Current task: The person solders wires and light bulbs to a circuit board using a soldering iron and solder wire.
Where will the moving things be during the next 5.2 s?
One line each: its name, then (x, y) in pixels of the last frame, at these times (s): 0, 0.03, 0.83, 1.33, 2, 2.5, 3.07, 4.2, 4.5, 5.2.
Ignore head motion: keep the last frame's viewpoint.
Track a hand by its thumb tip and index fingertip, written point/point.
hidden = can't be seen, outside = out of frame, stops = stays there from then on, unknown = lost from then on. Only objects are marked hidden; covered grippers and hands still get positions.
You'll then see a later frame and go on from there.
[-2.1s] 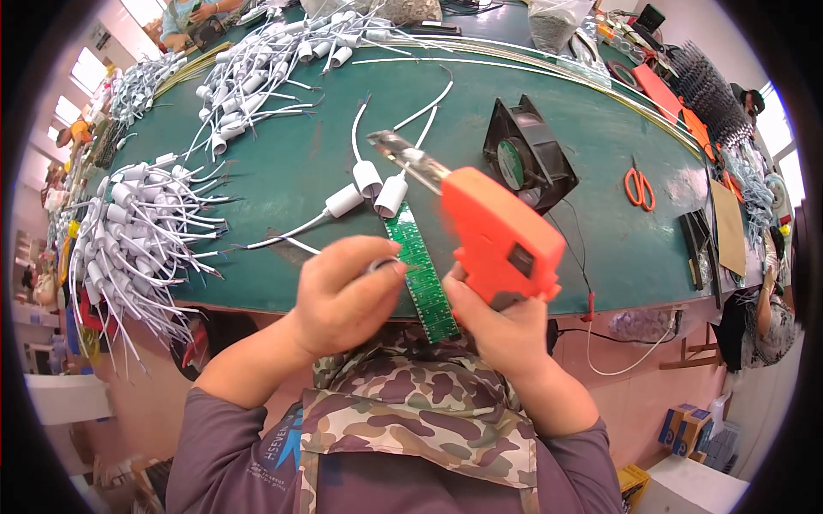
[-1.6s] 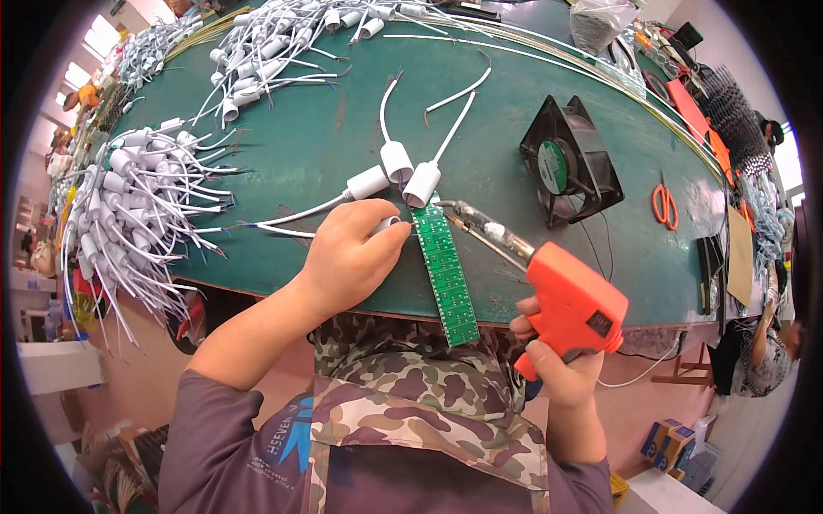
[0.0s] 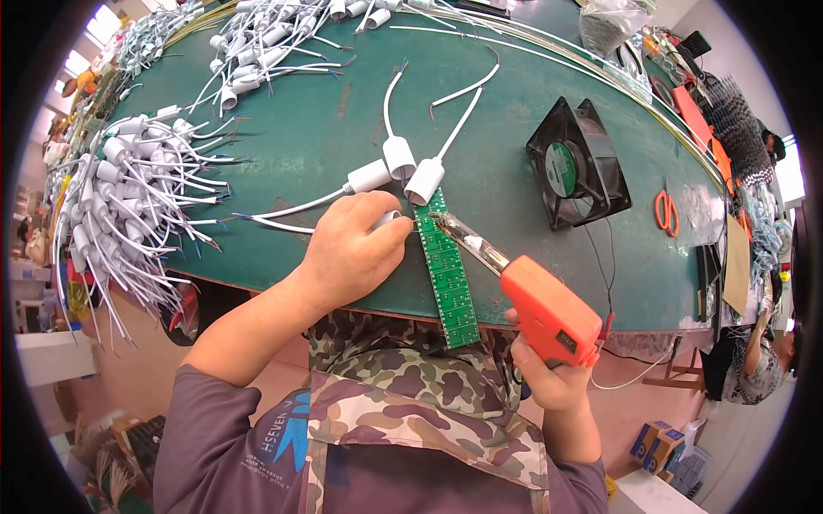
orange soldering gun: (547, 306) (547, 306) (545, 307) (537, 307) (530, 307) (542, 307) (531, 305) (563, 311) (583, 313) (593, 302)
left hand: (393, 238)/(400, 226) (393, 238)/(401, 226) (407, 231)/(405, 224) (405, 229)/(404, 224) (403, 230)/(402, 225) (404, 230)/(404, 224) (403, 230)/(402, 225) (388, 236)/(399, 213) (383, 225)/(403, 213) (264, 79)/(266, 75)
right hand: (516, 352)/(535, 302) (516, 352)/(535, 301) (516, 353)/(536, 302) (513, 351)/(527, 306) (507, 349)/(523, 310) (516, 352)/(532, 310) (507, 351)/(524, 310) (532, 354)/(556, 311) (546, 350)/(570, 308) (554, 344)/(577, 302)

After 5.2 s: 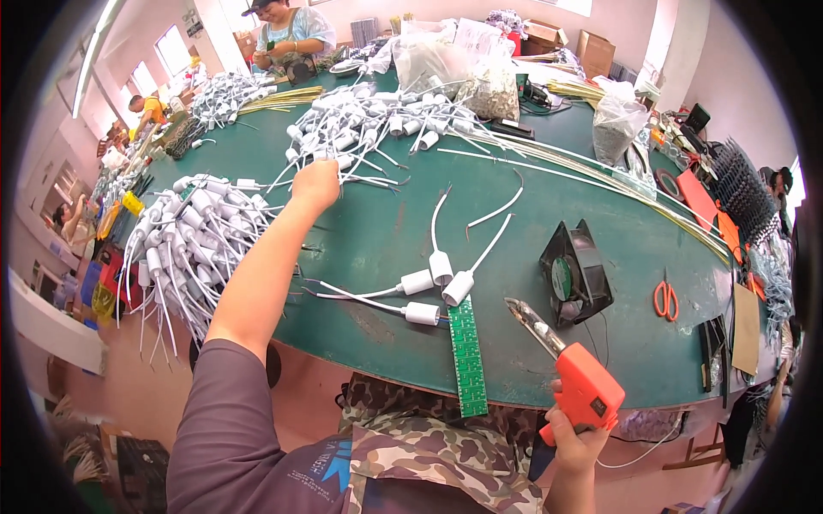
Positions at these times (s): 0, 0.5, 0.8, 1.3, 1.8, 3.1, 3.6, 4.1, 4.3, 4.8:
orange soldering gun: (585, 382) (588, 386) (578, 384) (579, 398) (558, 352) (578, 377) (542, 401) stops
white lamp socket with wire: hidden (326, 182) (378, 220) (386, 231) (466, 357) (424, 319) (430, 319) (430, 318) hidden hidden
left hand: (331, 180)/(332, 177) (312, 189)/(311, 186) (302, 242)/(295, 228) (396, 244)/(401, 220) (480, 368)/(486, 353) (431, 336)/(435, 330) stops
right hand: (552, 417)/(571, 382) (554, 418)/(575, 386) (548, 418)/(567, 385) (550, 429)/(569, 394) (504, 384)/(536, 340) (534, 417)/(551, 371) (517, 436)/(526, 404) stops

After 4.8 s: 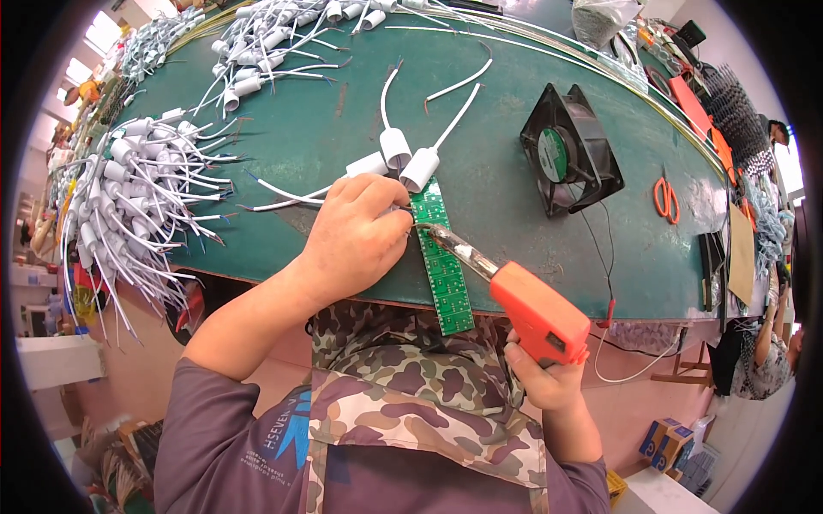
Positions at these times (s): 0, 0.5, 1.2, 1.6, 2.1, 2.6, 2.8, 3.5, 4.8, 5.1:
orange soldering gun: (536, 308) (548, 308) (550, 309) (549, 307) (541, 310) (531, 312) (531, 312) (555, 311) (634, 310) (630, 309)
right hand: (510, 351)/(519, 320) (516, 356)/(533, 307) (516, 355)/(536, 307) (516, 354)/(536, 307) (514, 356)/(528, 313) (509, 351)/(520, 313) (509, 350)/(520, 314) (521, 358)/(537, 311) (587, 342)/(607, 304) (587, 340)/(609, 302)

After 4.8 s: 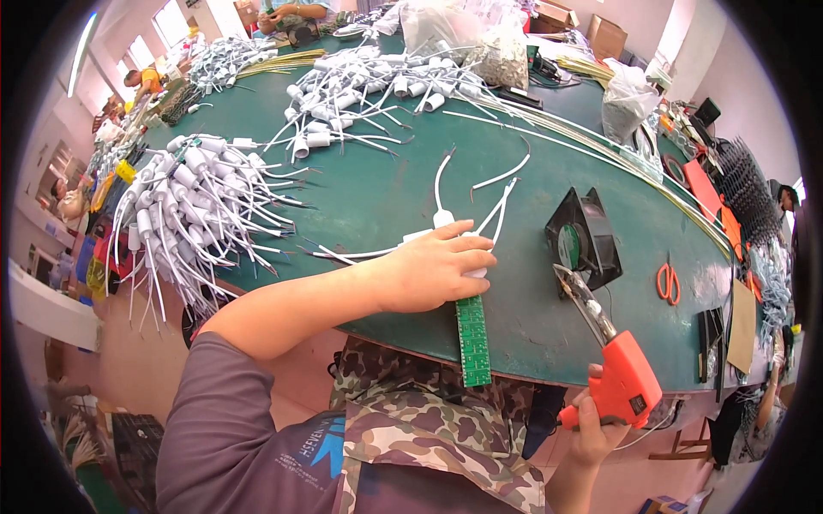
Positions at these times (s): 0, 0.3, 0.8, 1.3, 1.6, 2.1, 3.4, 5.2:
orange soldering gun: (626, 377) (623, 375) (615, 373) (608, 373) (603, 378) (602, 380) (562, 393) (553, 392)
white lamp socket with wire: hidden hidden (340, 121) (401, 197) (398, 188) (415, 252) (432, 300) (435, 300)
left hand: (463, 290)/(480, 285) (395, 158)/(408, 146) (341, 116)/(341, 114) (323, 221)/(324, 203) (397, 204)/(399, 170) (407, 261)/(433, 241) (437, 312)/(442, 307) (437, 315)/(442, 310)
right hand: (584, 404)/(604, 372) (583, 402)/(605, 370) (575, 398)/(595, 367) (568, 400)/(587, 368) (564, 407)/(586, 374) (562, 407)/(583, 375) (528, 424)/(545, 390) (521, 425)/(532, 396)

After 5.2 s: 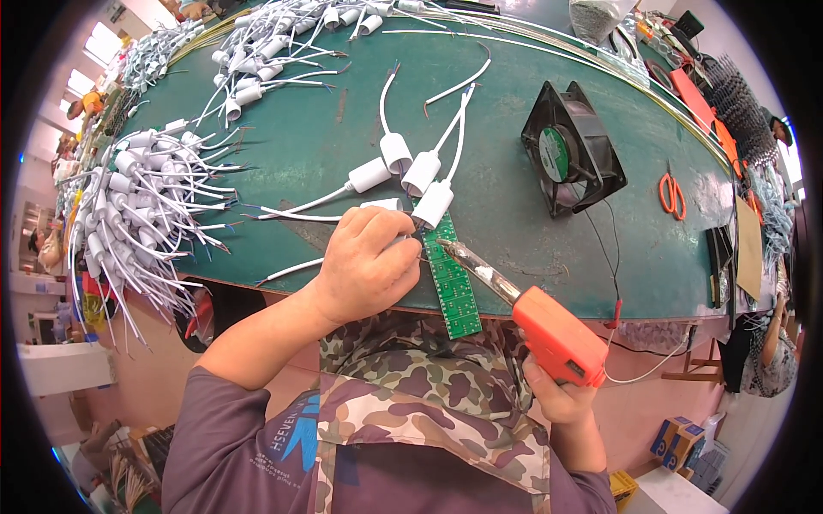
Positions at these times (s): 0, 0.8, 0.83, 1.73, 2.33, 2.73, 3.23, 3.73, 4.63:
orange soldering gun: (557, 332) (557, 333) (557, 333) (549, 336) (544, 335) (546, 334) (558, 333) (552, 335) (639, 331)
green circuit board strip: (449, 266) (449, 266) (449, 266) (449, 266) (449, 266) (449, 266) (449, 266) (449, 266) (453, 284)
white lamp socket with wire: (399, 240) hidden hidden hidden hidden hidden hidden hidden (452, 227)
left hand: (404, 257)/(408, 251) (406, 263)/(409, 254) (406, 264)/(409, 255) (409, 257)/(412, 251) (409, 257)/(413, 251) (408, 257)/(412, 251) (410, 255)/(411, 251) (408, 256)/(408, 253) (442, 254)/(465, 246)
right hand: (525, 373)/(532, 338) (526, 373)/(533, 340) (526, 373)/(534, 340) (522, 377)/(530, 338) (522, 374)/(528, 337) (523, 369)/(530, 338) (530, 374)/(536, 339) (525, 376)/(533, 337) (594, 362)/(621, 320)

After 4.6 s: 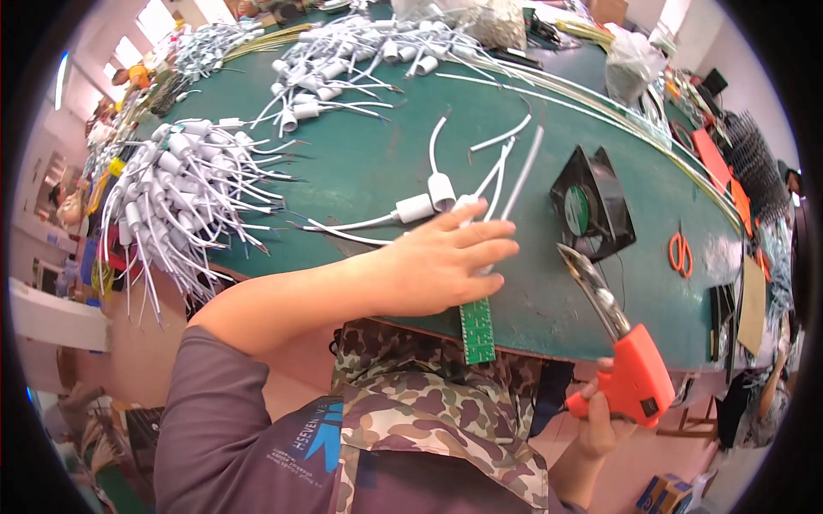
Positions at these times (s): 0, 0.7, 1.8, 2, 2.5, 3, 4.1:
orange soldering gun: (637, 373) (646, 359) (620, 364) (624, 367) (605, 365) (613, 340) (590, 298)
green circuit board strip: (476, 315) (470, 290) (479, 284) stops
white lamp socket with wire: (484, 263) hidden (476, 237) stops
white lamp socket with wire: hidden hidden (283, 71) (260, 24) (437, 258) (464, 310) (478, 314)
left hand: (470, 287)/(491, 282) (476, 268)/(484, 258) (300, 73)/(280, 73) (284, 32)/(261, 23) (449, 272)/(458, 257) (479, 332)/(482, 295) (496, 327)/(501, 311)
right hand: (593, 398)/(621, 362) (606, 388)/(633, 351) (583, 388)/(604, 355) (584, 391)/(606, 356) (565, 394)/(581, 359) (562, 376)/(574, 329) (528, 327)/(546, 298)

